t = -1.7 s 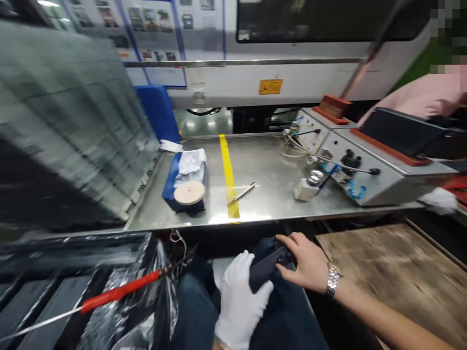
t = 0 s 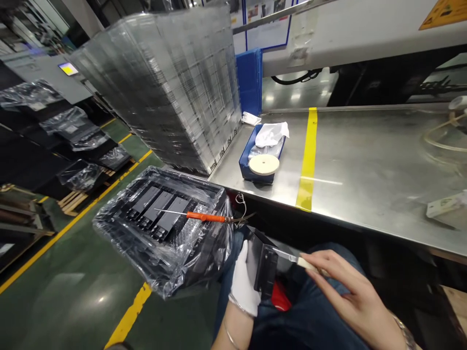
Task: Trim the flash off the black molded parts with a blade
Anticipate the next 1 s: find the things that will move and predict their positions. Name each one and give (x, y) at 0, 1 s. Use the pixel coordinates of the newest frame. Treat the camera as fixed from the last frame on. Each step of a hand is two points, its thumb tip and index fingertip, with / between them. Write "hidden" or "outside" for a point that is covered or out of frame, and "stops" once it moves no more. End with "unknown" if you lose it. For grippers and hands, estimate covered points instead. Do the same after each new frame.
trimming blade with pale handle: (301, 262) (319, 290)
left hand: (251, 240)/(269, 241) (244, 239)/(258, 239)
right hand: (312, 270)/(299, 260) (318, 285)/(322, 308)

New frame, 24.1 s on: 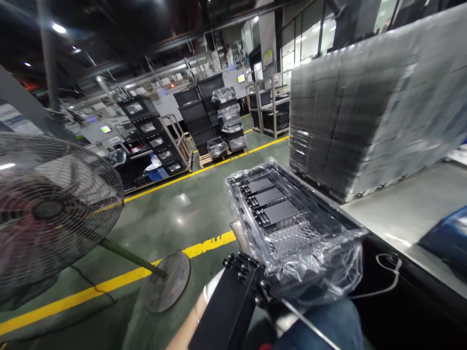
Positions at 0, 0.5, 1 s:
black molded plastic part: hidden (241, 287) outside

